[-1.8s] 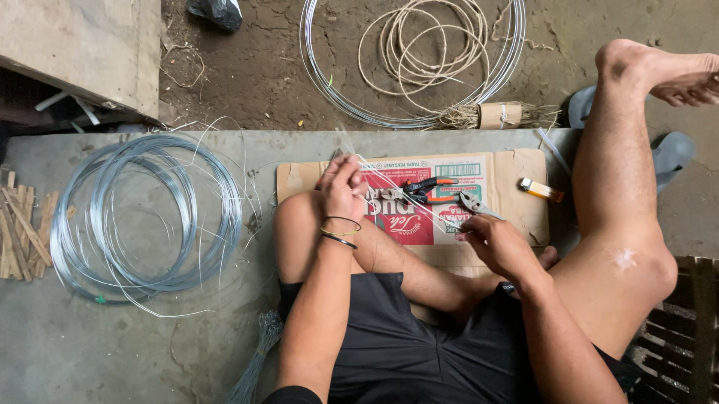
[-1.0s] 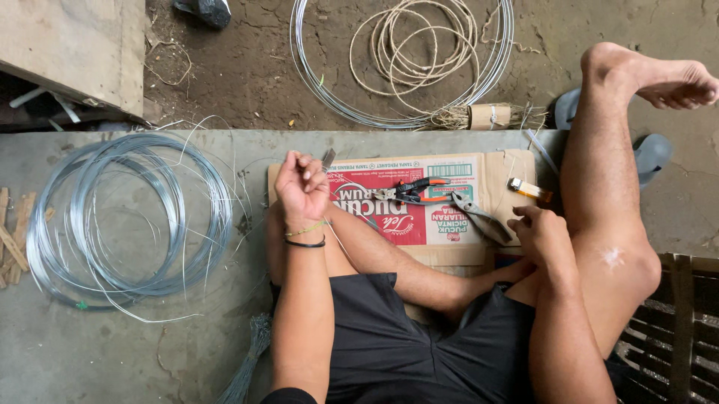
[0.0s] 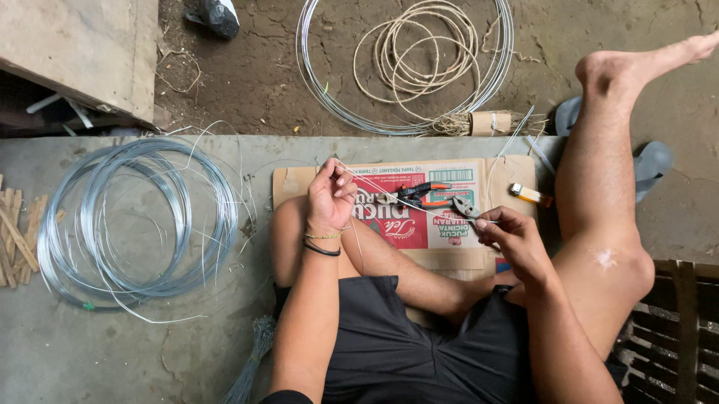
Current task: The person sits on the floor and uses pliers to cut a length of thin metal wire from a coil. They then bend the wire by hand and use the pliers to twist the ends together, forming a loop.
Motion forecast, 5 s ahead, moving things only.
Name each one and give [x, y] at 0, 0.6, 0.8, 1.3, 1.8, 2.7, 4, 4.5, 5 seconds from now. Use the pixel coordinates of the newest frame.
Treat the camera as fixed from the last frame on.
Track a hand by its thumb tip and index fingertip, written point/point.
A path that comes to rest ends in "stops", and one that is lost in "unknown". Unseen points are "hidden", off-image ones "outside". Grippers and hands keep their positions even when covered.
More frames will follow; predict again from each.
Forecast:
long thin wire with folded loop: [404, 202] [423, 201] [494, 195] [479, 288] [452, 254] [446, 279] [424, 282] [510, 233] [488, 302]
left hand: [329, 162]/[331, 169] [338, 161]/[343, 168] [332, 160]/[343, 163] [326, 155]/[345, 149] [386, 184]/[404, 178] [441, 247]/[438, 237] [345, 323]/[348, 319] [257, 385]/[261, 362] [431, 331]/[450, 281]
right hand: [479, 226]/[478, 228] [512, 205]/[515, 200] [556, 193]/[546, 196] [499, 210]/[484, 215] [463, 225]/[452, 235] [466, 224]/[453, 230] [529, 195]/[518, 190] [570, 185]/[559, 184] [567, 228]/[553, 223]

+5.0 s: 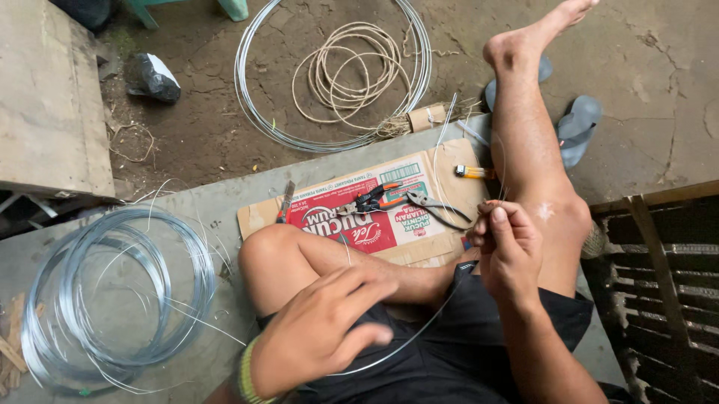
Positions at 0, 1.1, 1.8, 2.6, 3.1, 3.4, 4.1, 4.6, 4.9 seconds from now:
long thin wire with folded loop: [449, 297] [369, 224] [408, 245] [409, 252] [411, 258] [408, 260] [404, 260] [421, 263] [423, 267]
left hand: [386, 337]/[392, 286] [296, 178]/[264, 148] [389, 222]/[382, 190] [394, 234]/[396, 215] [381, 234]/[393, 223] [377, 230]/[390, 223] [372, 231]/[371, 228] [416, 253]/[406, 241] [434, 272]/[419, 253]
right hand: [499, 211]/[486, 209] [426, 284]/[413, 277] [436, 280]/[421, 272] [433, 279]/[419, 271] [433, 281]/[421, 272] [431, 283]/[420, 275] [427, 287]/[419, 278] [433, 274]/[424, 261] [433, 273]/[424, 266]

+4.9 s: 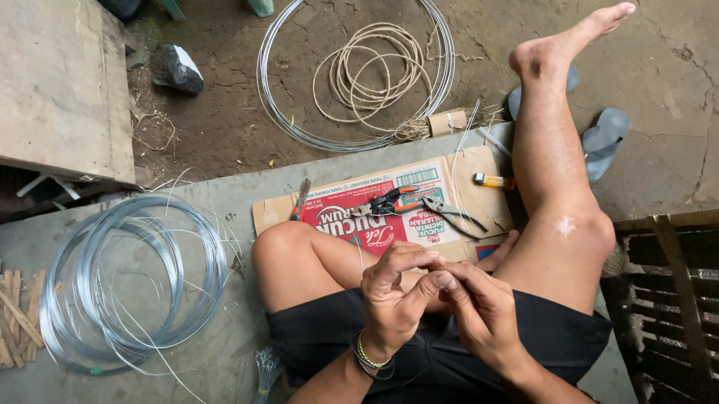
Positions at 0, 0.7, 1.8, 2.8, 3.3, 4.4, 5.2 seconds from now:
long thin wire with folded loop: [436, 272] [435, 268] [367, 222] [472, 213] [470, 220] [530, 211] [487, 226]
left hand: [448, 277]/[433, 257] [435, 269]/[423, 261] [262, 140]/[268, 147] [303, 145]/[251, 107] [456, 217]/[466, 217] [518, 223]/[518, 231] [505, 217]/[508, 219]
right hand: [445, 278]/[437, 270] [443, 282]/[441, 272] [437, 280]/[427, 282] [492, 218]/[495, 214] [473, 228]/[480, 226] [552, 205]/[551, 199] [518, 215]/[523, 183]

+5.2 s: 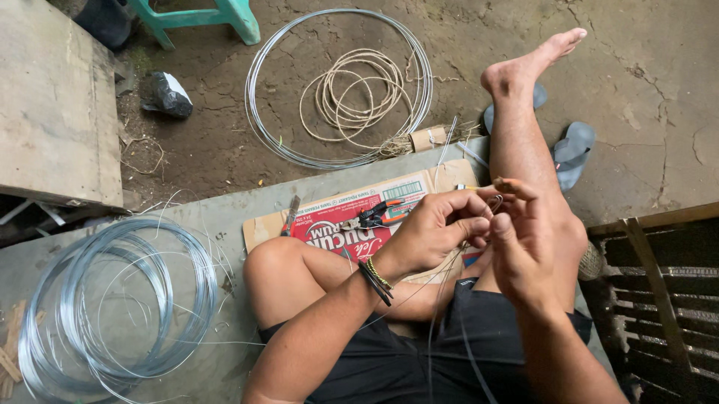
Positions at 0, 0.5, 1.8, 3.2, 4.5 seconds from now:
long thin wire with folded loop: [472, 230] [422, 233] [343, 225] [401, 255] [227, 196]
left hand: [488, 221]/[491, 223] [392, 157]/[396, 161] [275, 166]/[277, 166] [403, 262]/[401, 254] [176, 214]/[174, 208]
right hand: [499, 219]/[502, 189] [431, 250]/[426, 247] [412, 276]/[407, 277] [417, 271]/[408, 263] [389, 234]/[380, 212]

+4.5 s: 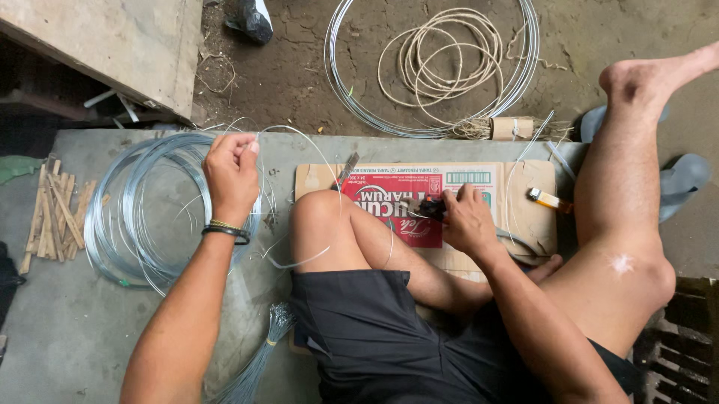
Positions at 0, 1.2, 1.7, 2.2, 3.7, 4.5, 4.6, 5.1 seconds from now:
long thin wire with folded loop: [303, 140] [392, 238] [391, 247] [392, 266] [440, 246] [471, 250] stops
orange and black wire cutters: [434, 208] [422, 264] [426, 269] [428, 282] [495, 262] stops
left hand: [253, 146]/[252, 140] [391, 239]/[394, 234] [399, 248]/[401, 236] [395, 271]/[420, 244] [449, 224]/[449, 196] [481, 249]/[478, 235] [475, 247]/[475, 237] [475, 255]/[467, 234]
right hand: [447, 220]/[445, 196] [419, 282]/[410, 258] [414, 288]/[412, 275] [407, 300]/[411, 282] [483, 261]/[483, 251] [479, 272]/[483, 260] [471, 276]/[480, 263] [470, 275]/[476, 264]

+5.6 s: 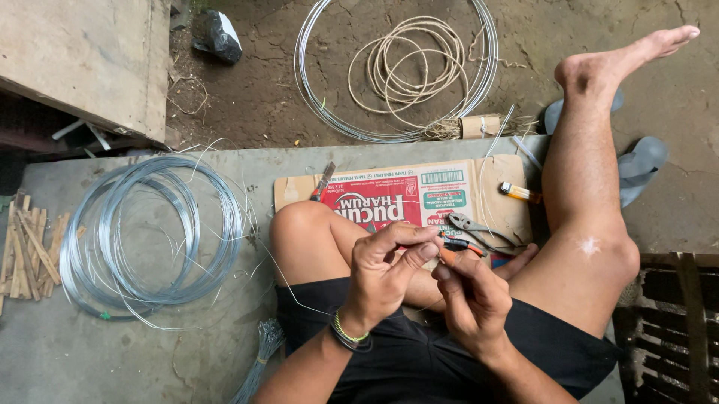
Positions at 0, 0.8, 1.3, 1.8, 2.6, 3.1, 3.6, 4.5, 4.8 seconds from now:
long thin wire with folded loop: [436, 247] [434, 256] [427, 247] [359, 191] [301, 222] [345, 232] [394, 247] [393, 245] [411, 232]
left hand: [433, 249]/[435, 231] [432, 258]/[422, 232] [424, 228]/[423, 235] [301, 97]/[303, 111] [152, 121]/[158, 140] [175, 196]/[122, 184] [385, 256]/[383, 248] [372, 244]/[381, 236] [398, 235]/[398, 235]
right hand: [441, 267]/[444, 255] [439, 271]/[437, 259] [440, 260]/[434, 260] [425, 254]/[417, 259] [390, 270]/[382, 271] [391, 254]/[391, 254] [406, 263]/[399, 255] [408, 252]/[408, 251] [432, 235]/[429, 229]

